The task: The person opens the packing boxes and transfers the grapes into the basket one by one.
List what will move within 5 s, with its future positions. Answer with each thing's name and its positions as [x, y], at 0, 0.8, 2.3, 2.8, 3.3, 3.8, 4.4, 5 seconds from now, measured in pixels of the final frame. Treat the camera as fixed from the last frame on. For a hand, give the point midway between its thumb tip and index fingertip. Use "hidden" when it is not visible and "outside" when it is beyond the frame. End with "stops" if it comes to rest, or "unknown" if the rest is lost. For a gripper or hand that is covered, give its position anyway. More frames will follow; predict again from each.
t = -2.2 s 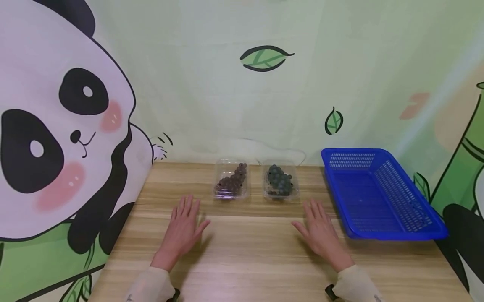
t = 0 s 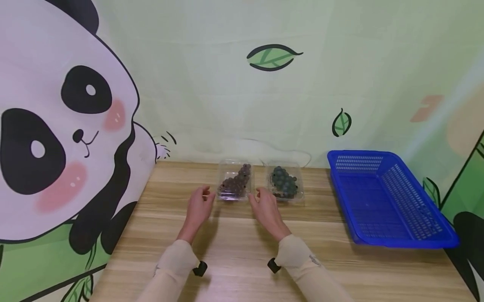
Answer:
clear plastic clamshell box of purple grapes: [234, 181] [235, 182] [237, 188] [238, 195] [238, 203] [237, 213] [236, 223] [235, 232]
left hand: [212, 187] [214, 190] [218, 201] [218, 209] [218, 216] [217, 225] [216, 237] [214, 247]
right hand: [249, 188] [248, 191] [248, 200] [250, 208] [252, 215] [251, 224] [252, 235] [251, 244]

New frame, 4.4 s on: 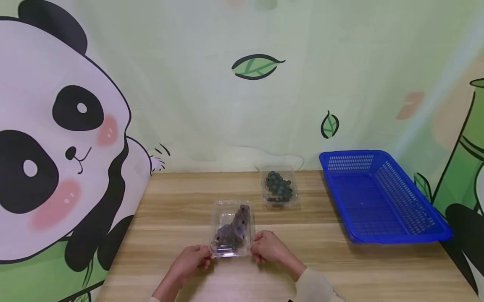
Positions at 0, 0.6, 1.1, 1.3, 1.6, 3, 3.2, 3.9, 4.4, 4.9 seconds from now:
clear plastic clamshell box of purple grapes: [232, 229] [232, 239] [232, 239] [232, 240] [233, 241] [232, 245] stops
left hand: [213, 245] [211, 255] [211, 256] [211, 255] [210, 251] [204, 241] [203, 241] [202, 238] [201, 233] [203, 228]
right hand: [248, 241] [248, 249] [248, 250] [248, 251] [246, 255] [254, 233] [260, 221] [257, 229] [258, 234] [259, 238]

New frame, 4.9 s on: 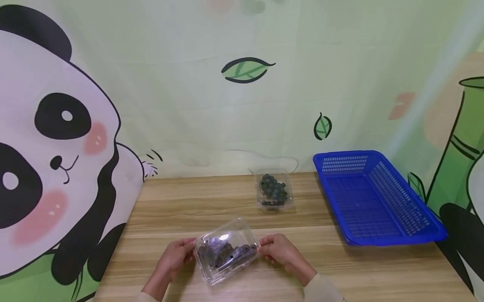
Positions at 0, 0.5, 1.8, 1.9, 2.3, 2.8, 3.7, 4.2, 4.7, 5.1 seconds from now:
left hand: [197, 235] [198, 230] [205, 222] [205, 222] [204, 223] [197, 232] [202, 250] [201, 255] stops
right hand: [254, 243] [253, 248] [252, 255] [252, 255] [251, 257] [251, 257] [251, 256] [251, 256] [252, 252] [249, 248]

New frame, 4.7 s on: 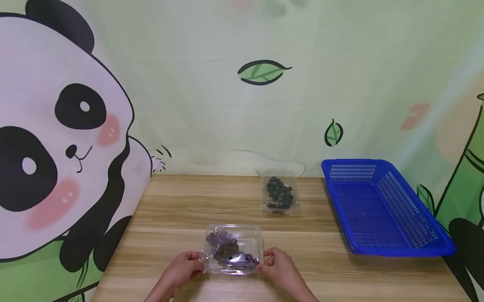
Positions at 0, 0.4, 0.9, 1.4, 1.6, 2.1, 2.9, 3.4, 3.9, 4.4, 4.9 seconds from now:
right hand: [256, 253] [253, 249] [237, 246] [217, 251] [210, 252] [203, 257] [201, 255] [203, 256] stops

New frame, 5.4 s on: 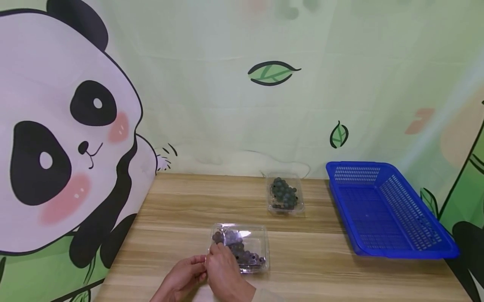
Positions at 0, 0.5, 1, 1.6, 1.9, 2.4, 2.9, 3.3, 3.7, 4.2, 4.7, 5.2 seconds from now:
right hand: [211, 256] [211, 255] [208, 251] [211, 249] [221, 244] [231, 244] [242, 245] [244, 246] [245, 246] [245, 247] [248, 246] [256, 242]

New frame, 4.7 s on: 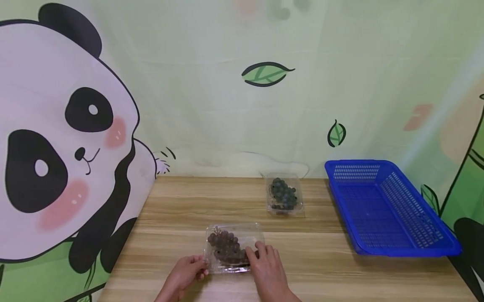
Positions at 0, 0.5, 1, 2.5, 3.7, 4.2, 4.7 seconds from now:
right hand: [247, 248] [255, 243] [257, 233] [256, 209] [257, 215] [258, 218] [255, 215]

